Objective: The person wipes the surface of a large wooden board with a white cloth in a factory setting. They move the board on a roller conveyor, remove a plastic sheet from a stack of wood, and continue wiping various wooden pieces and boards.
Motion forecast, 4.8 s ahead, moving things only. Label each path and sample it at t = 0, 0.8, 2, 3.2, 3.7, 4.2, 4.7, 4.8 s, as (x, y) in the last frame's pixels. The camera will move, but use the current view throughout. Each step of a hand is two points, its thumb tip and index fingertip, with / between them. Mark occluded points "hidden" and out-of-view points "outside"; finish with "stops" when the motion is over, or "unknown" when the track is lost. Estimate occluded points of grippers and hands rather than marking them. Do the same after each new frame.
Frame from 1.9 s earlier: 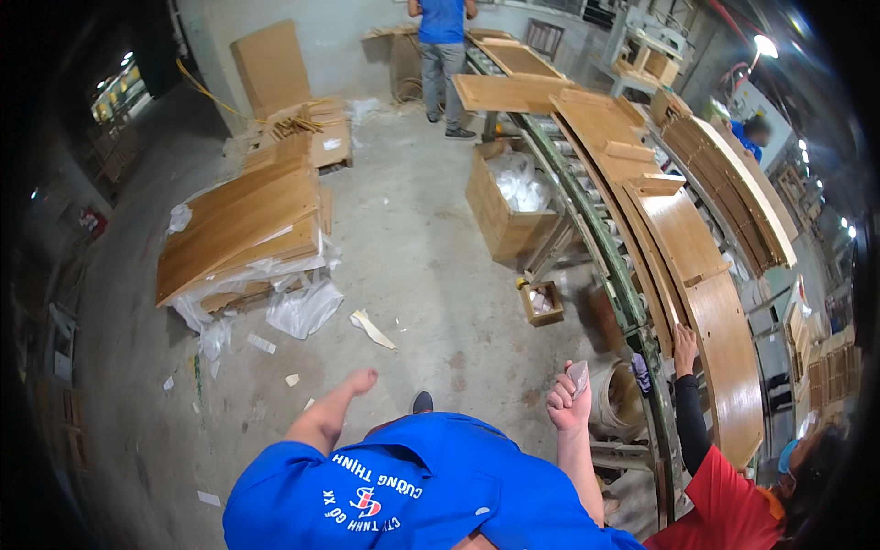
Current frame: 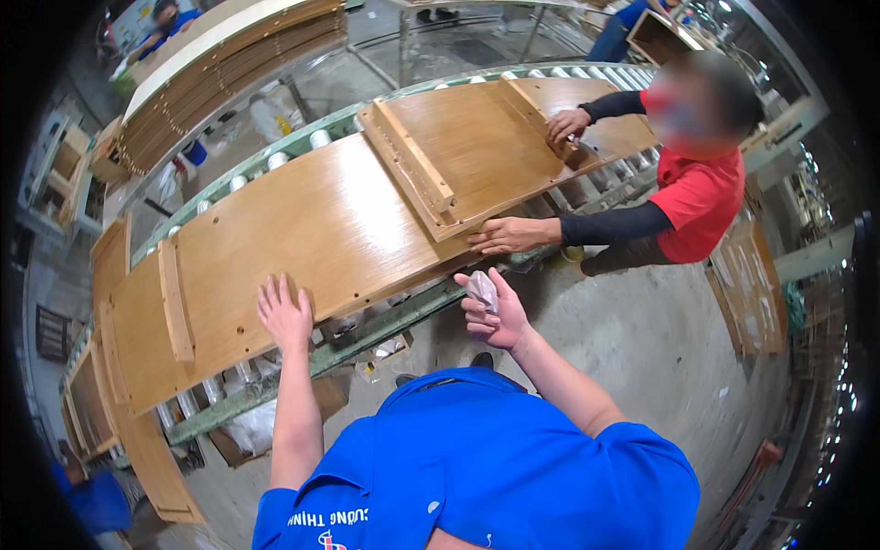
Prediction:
small white cloth: (483, 290) (499, 262) (415, 135) (474, 231) (445, 150) (412, 117) (418, 123) (424, 129)
large wooden board with three cleats: (282, 254) (317, 229) (348, 166) hidden (333, 199) (310, 203) (308, 211) (308, 213)
left hand: (301, 291)/(282, 274) (284, 301)/(267, 283) (345, 258)/(333, 239) unknown
right hand: (492, 270)/(460, 277) (513, 242)/(483, 242) (408, 130)/(416, 133) (471, 226)/(479, 233) (448, 139)/(444, 144) (406, 113)/(412, 118) (412, 120)/(420, 125) (417, 125)/(425, 131)

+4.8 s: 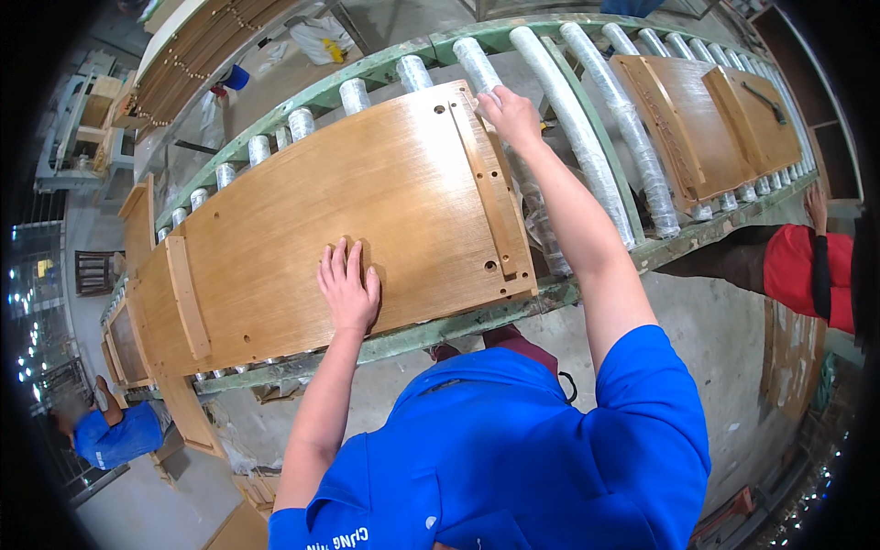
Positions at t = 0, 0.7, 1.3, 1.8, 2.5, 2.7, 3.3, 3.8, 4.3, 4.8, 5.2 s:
small white cloth: (490, 100) (514, 162) (537, 238) (545, 266) (484, 217) (379, 234) (226, 199) (231, 252) (255, 336) (245, 207) (238, 182)
large wooden board with three cleats: (316, 230) (313, 238) (314, 243) (312, 245) (289, 247) (289, 247) (314, 240) (321, 234) (324, 231) (320, 238) (319, 239)
left hand: (370, 270)/(358, 245) (371, 266)/(358, 243) (370, 264)/(358, 240) (375, 262)/(362, 238) (410, 274)/(410, 254) (244, 312)/(245, 302) (227, 312)/(213, 298) stops
right hand: (479, 96)/(491, 101) (505, 159)/(517, 165) (528, 234)/(537, 238) (541, 264)/(551, 266) (498, 205)/(461, 200) (391, 212)/(360, 220) (220, 195)/(233, 188) (228, 253)/(238, 252) (250, 332)/(260, 332) (238, 200)/(248, 195) (229, 183)/(245, 178)

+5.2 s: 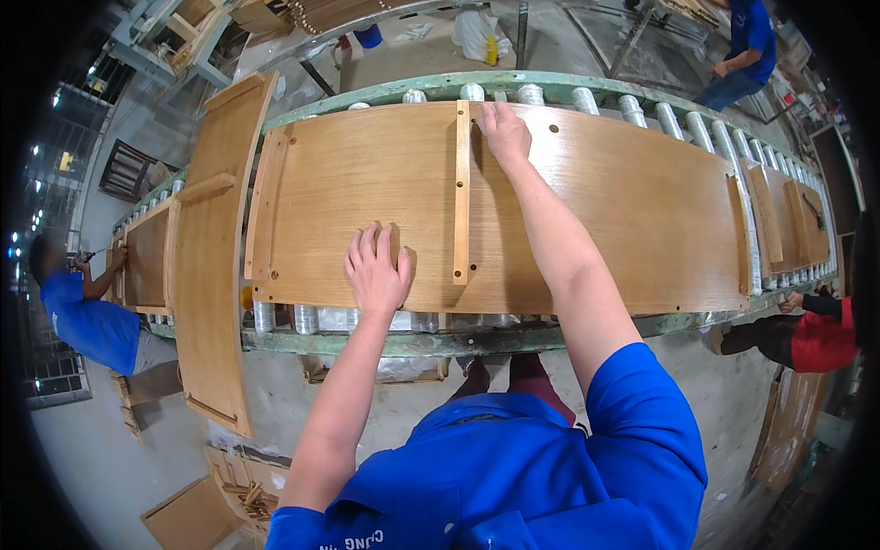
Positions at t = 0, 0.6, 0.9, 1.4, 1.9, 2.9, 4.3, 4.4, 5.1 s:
small white cloth: (488, 111) (485, 154) (486, 205) (491, 270) (488, 296) (243, 245) (279, 113) (282, 111) (278, 144)
large wooden board with three cleats: (540, 211) (542, 212) (543, 207) (543, 215) (534, 212) (460, 240) (411, 220) (410, 222) (397, 222)
right hand: (484, 106)/(492, 113) (486, 140)/(494, 148) (488, 191)/(496, 198) (492, 255)/(499, 259) (490, 283)/(499, 285) (236, 253)/(248, 242) (269, 120)/(283, 106) (273, 118)/(286, 105) (264, 149)/(278, 134)

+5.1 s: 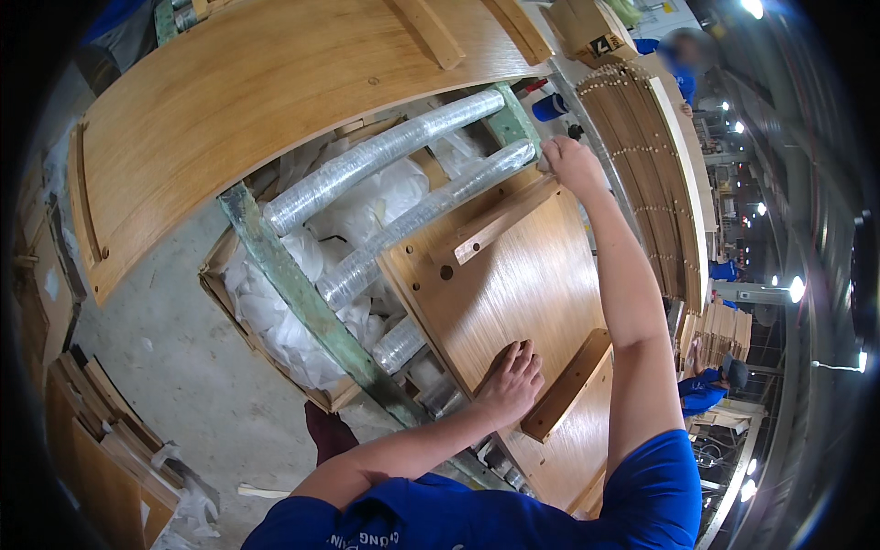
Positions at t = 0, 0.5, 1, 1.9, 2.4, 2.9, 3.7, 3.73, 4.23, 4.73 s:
small white cloth: (547, 158) (516, 173) (489, 190) (425, 235) (420, 263) (448, 299) (504, 416) (506, 415) (511, 428) (534, 470)
large wooden board with three cleats: (561, 371) (562, 377) (558, 379) (556, 379) (564, 414) stops
left hand: (536, 390)/(534, 374) (536, 387)/(534, 372) (537, 383)/(535, 370) (538, 384)/(542, 369) (395, 465)/(399, 462) (358, 429)/(361, 423) (376, 437)/(378, 431) (376, 437)/(377, 431) (371, 442)/(372, 437) (406, 450)/(407, 445)
right hand: (544, 144)/(552, 151) (513, 161)/(522, 169) (487, 179)/(501, 188) (418, 225)/(438, 226) (423, 262)/(443, 260) (445, 295)/(457, 293) (511, 409)/(512, 412) (511, 410)/(512, 414) (518, 425)/(516, 428) (544, 466)/(537, 469)

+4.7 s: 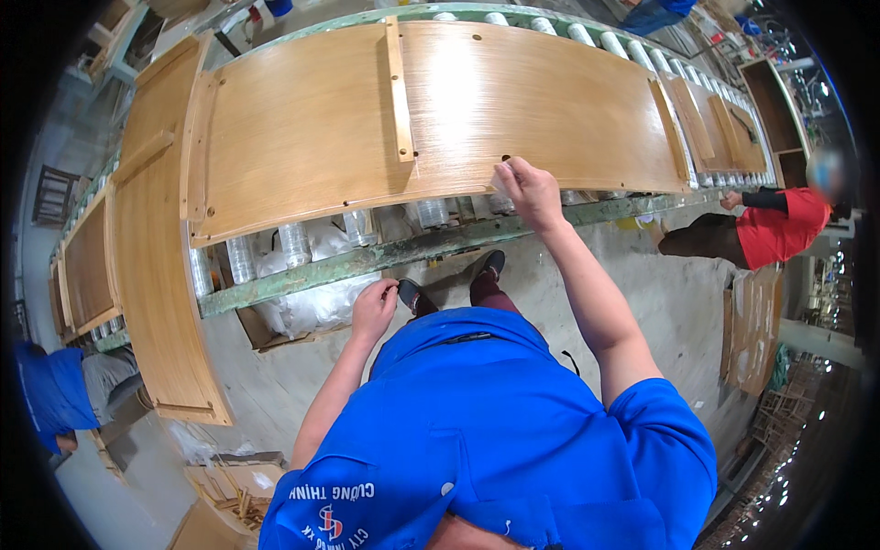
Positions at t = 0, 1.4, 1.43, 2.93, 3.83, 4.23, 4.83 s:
small white cloth: (500, 180) (628, 189) (628, 187) (685, 195) (678, 188) (556, 224) (549, 281)
large wooden board with three cleats: (474, 103) (492, 107) (492, 106) (508, 99) (464, 94) stops
left hand: (395, 289)/(395, 284) (427, 220)/(408, 193) (428, 221)/(408, 194) (435, 211)/(409, 187) (413, 337)/(402, 325) (422, 449)/(416, 445) (479, 431)/(472, 428)
right hand: (499, 167)/(509, 175) (637, 179)/(631, 186) (637, 179)/(631, 185) (695, 190)/(688, 195) (684, 175)/(681, 164) (548, 219)/(541, 222) (542, 278)/(528, 287)

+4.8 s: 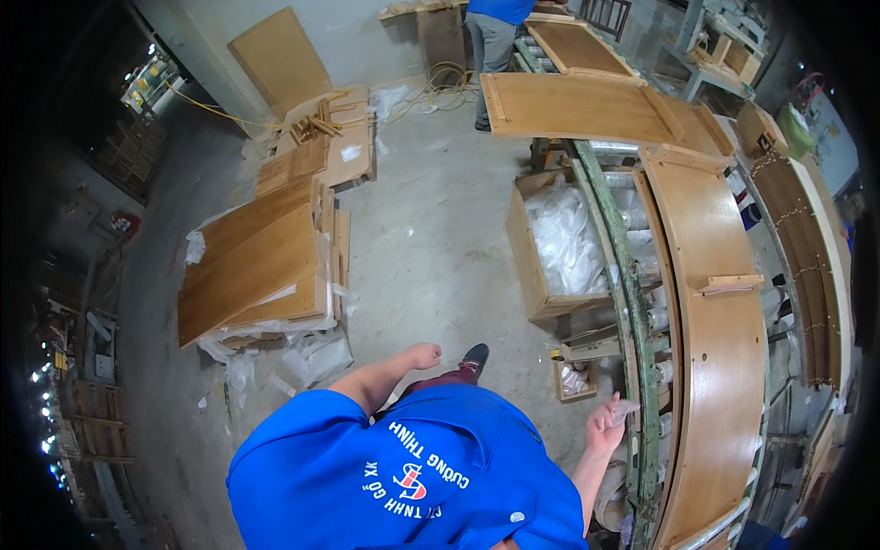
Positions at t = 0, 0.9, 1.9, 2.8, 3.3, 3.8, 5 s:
small white cloth: (623, 410) (612, 456) (553, 361) hidden hidden hidden hidden
left hand: (442, 360)/(442, 356) (421, 376)/(421, 368) (380, 346)/(380, 341) (356, 191)/(355, 195) (346, 179)/(345, 189) (331, 109)/(332, 113) (328, 123)/(329, 129)
right hand: (624, 404)/(621, 390) (619, 458)/(612, 451) (557, 351)/(556, 351) (473, 158)/(477, 167) (449, 128)/(451, 133) (414, 106)/(417, 110) (391, 84)/(392, 86)

